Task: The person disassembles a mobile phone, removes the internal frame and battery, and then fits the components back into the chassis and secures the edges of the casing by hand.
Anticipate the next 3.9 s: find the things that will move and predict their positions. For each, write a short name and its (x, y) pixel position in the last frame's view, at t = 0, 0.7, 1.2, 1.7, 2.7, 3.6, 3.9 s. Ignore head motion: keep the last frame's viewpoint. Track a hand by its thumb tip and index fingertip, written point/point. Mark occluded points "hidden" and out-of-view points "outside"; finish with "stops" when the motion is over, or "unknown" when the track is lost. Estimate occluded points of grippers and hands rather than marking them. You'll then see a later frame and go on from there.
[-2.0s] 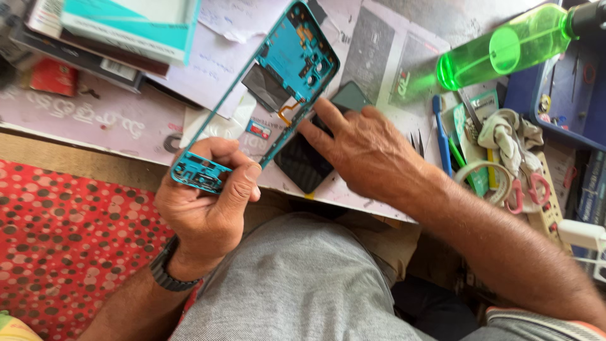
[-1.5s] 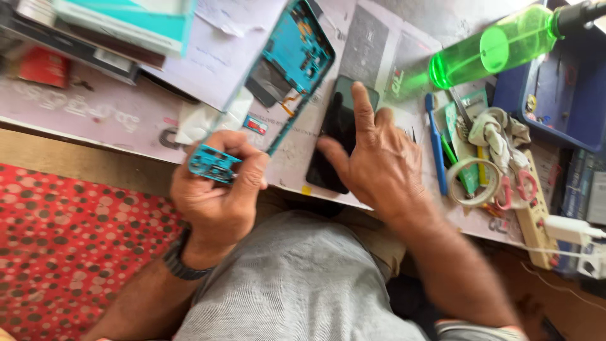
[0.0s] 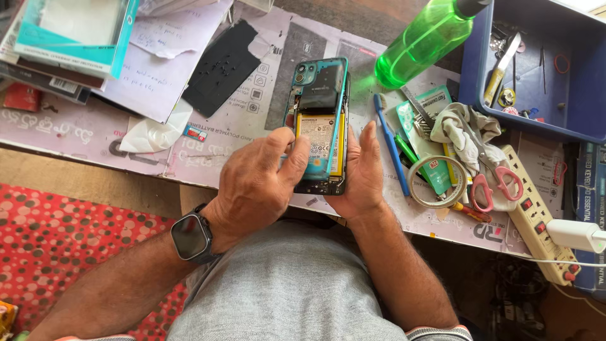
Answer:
teal phone inner frame: (317, 119) (318, 133) (287, 140) (281, 129) (282, 132) (285, 135) (285, 136)
black phone body with yellow-edged battery: (321, 135) (327, 139) (294, 144) (281, 135) (281, 135) stops
left hand: (297, 162)/(306, 136) (253, 116)/(269, 91) (222, 109)/(307, 107) (218, 120)/(300, 103) (211, 131)/(284, 97) (220, 135)/(285, 101) (218, 134)/(283, 104)
right hand: (374, 126)/(314, 116) (352, 146)/(313, 119) (304, 173)/(331, 116) (286, 186)/(308, 124) (286, 188)/(320, 120) (284, 193)/(318, 124) (285, 194)/(321, 128)

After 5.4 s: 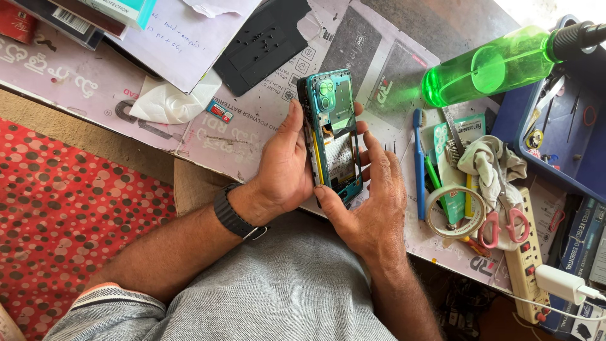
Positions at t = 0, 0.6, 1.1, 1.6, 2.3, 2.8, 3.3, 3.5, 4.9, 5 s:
teal phone inner frame: (336, 137) (337, 142) (332, 150) (323, 156) (330, 144) (332, 140) (350, 138) (346, 139) (359, 132) (359, 132)
black phone body with yellow-edged battery: (329, 140) (334, 145) (333, 152) (323, 157) (327, 145) (331, 140) (350, 139) (348, 140) (359, 134) (359, 134)
left hand: (286, 102)/(351, 102) (300, 110)/(348, 106) (288, 204)/(292, 173) (271, 162)/(320, 120) (303, 184)/(304, 127) (309, 180)/(304, 126) (314, 181)/(315, 132) (310, 177)/(314, 132) (312, 174)/(327, 131) (310, 173)/(326, 134)
right hand: (321, 191)/(369, 135) (325, 193)/(368, 135) (331, 193)/(368, 144) (338, 191)/(356, 133) (358, 156)/(331, 97) (366, 153)/(352, 112) (350, 192)/(359, 184) (355, 185)/(365, 179) (359, 166)/(356, 148) (358, 166)/(356, 147)

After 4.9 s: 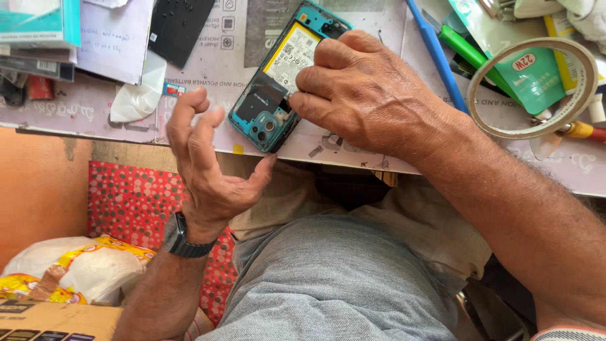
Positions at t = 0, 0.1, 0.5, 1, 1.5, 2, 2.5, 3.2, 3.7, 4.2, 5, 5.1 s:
teal phone inner frame: (288, 78) (288, 78) (284, 79) (281, 82) (273, 83) (276, 87) (273, 90) (262, 91) (275, 88) (280, 80) (274, 80) (273, 80)
black phone body with yellow-edged battery: (289, 80) (289, 80) (285, 81) (287, 85) (286, 87) (290, 88) (287, 90) (287, 90) (287, 90) (287, 90) (295, 93) (295, 94)
left hand: (272, 152)/(219, 108) (272, 152)/(224, 111) (270, 147)/(242, 112) (271, 144)/(246, 111) (263, 143)/(229, 104) (273, 147)/(235, 94) (270, 188)/(242, 174) (259, 157)/(203, 103) (262, 172)/(219, 149) (289, 179)/(259, 137) (302, 167)/(246, 114) (304, 167)/(247, 112)
right hand: (324, 114)/(293, 99) (322, 116)/(290, 98) (314, 117)/(286, 101) (325, 73)/(277, 68) (324, 97)/(268, 66) (322, 90)/(262, 69) (321, 91)/(251, 67) (312, 91)/(240, 61) (323, 90)/(252, 61) (321, 87)/(266, 57) (311, 105)/(266, 59) (308, 107)/(267, 57)

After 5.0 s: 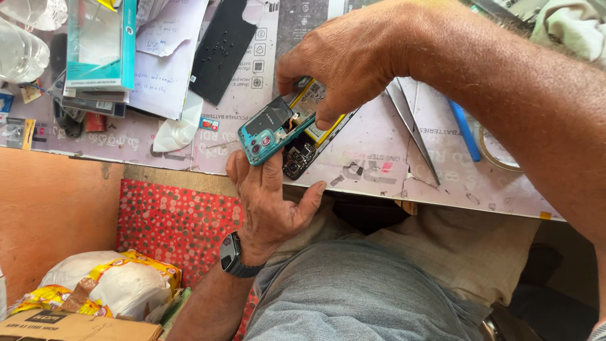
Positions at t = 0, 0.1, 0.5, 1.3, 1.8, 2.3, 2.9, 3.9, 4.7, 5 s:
teal phone inner frame: (297, 107) (297, 107) (302, 101) (276, 110) (271, 130) (268, 134) (289, 133) (292, 130) (297, 126) (291, 131)
black phone body with yellow-edged battery: (316, 117) (316, 118) (318, 117) (307, 107) (302, 126) (292, 132) (312, 132) (310, 135) (307, 131) (303, 135)
left hand: (321, 184)/(273, 136) (323, 183)/(274, 135) (312, 176)/(282, 151) (276, 169)/(254, 151) (280, 158)/(254, 128) (286, 166)/(252, 111) (300, 164)/(282, 111) (293, 165)/(278, 117) (294, 164)/(277, 123) (295, 167)/(274, 119)
right hand: (329, 128)/(291, 90) (327, 129)/(292, 89) (330, 118)/(298, 78) (296, 145)/(282, 86) (294, 158)/(294, 127) (334, 146)/(324, 116) (377, 135)/(380, 122) (376, 141)/(378, 125) (317, 157)/(302, 117) (347, 153)/(320, 111)

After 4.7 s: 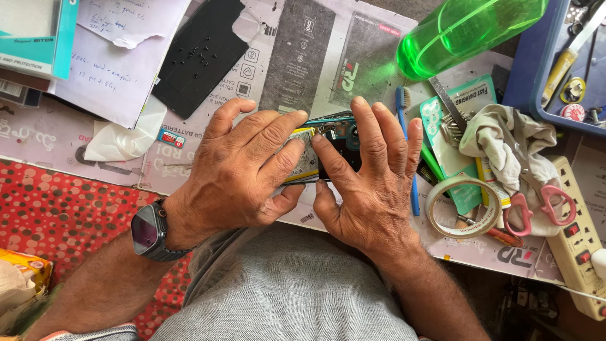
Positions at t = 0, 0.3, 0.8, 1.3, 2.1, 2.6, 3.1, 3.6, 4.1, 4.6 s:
black phone body with yellow-edged battery: (309, 149) (306, 153) (301, 151) (301, 152) (306, 170) stops
left hand: (299, 186)/(297, 142) (300, 190)/(294, 136) (293, 190)/(305, 130) (295, 193)/(304, 131) (303, 175)/(302, 135) (302, 173)/(300, 141) (303, 172)/(298, 137) (303, 168)/(297, 138) (300, 167)/(295, 138) (304, 170)/(296, 141)
right hand: (320, 181)/(317, 139) (353, 187)/(348, 146) (362, 175)/(360, 148) (352, 168)/(359, 146) (323, 188)/(343, 158) (331, 163)/(340, 152) (330, 167)/(324, 143) (324, 166)/(324, 145) (322, 172)/(326, 146) (322, 173)/(328, 151)

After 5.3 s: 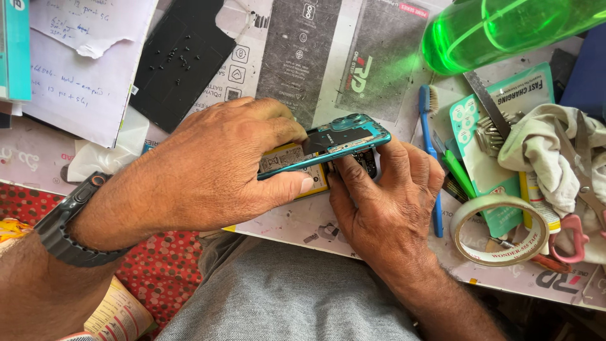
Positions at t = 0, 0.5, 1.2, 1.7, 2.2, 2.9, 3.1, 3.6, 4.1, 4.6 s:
left hand: (307, 182)/(301, 146) (312, 183)/(301, 146) (315, 183)/(305, 140) (318, 185)/(306, 141) (314, 185)/(304, 146) (299, 184)/(292, 151) (298, 182)/(297, 145) (286, 205)/(295, 134) (292, 202)/(286, 143) (299, 188)/(287, 144)
right hand: (332, 176)/(337, 150) (333, 178)/(337, 149) (335, 175)/(333, 146) (328, 176)/(332, 142) (333, 184)/(329, 150) (336, 181)/(334, 149) (358, 154)/(394, 140) (361, 133)/(356, 121) (354, 131)/(350, 120) (367, 137)/(384, 103)

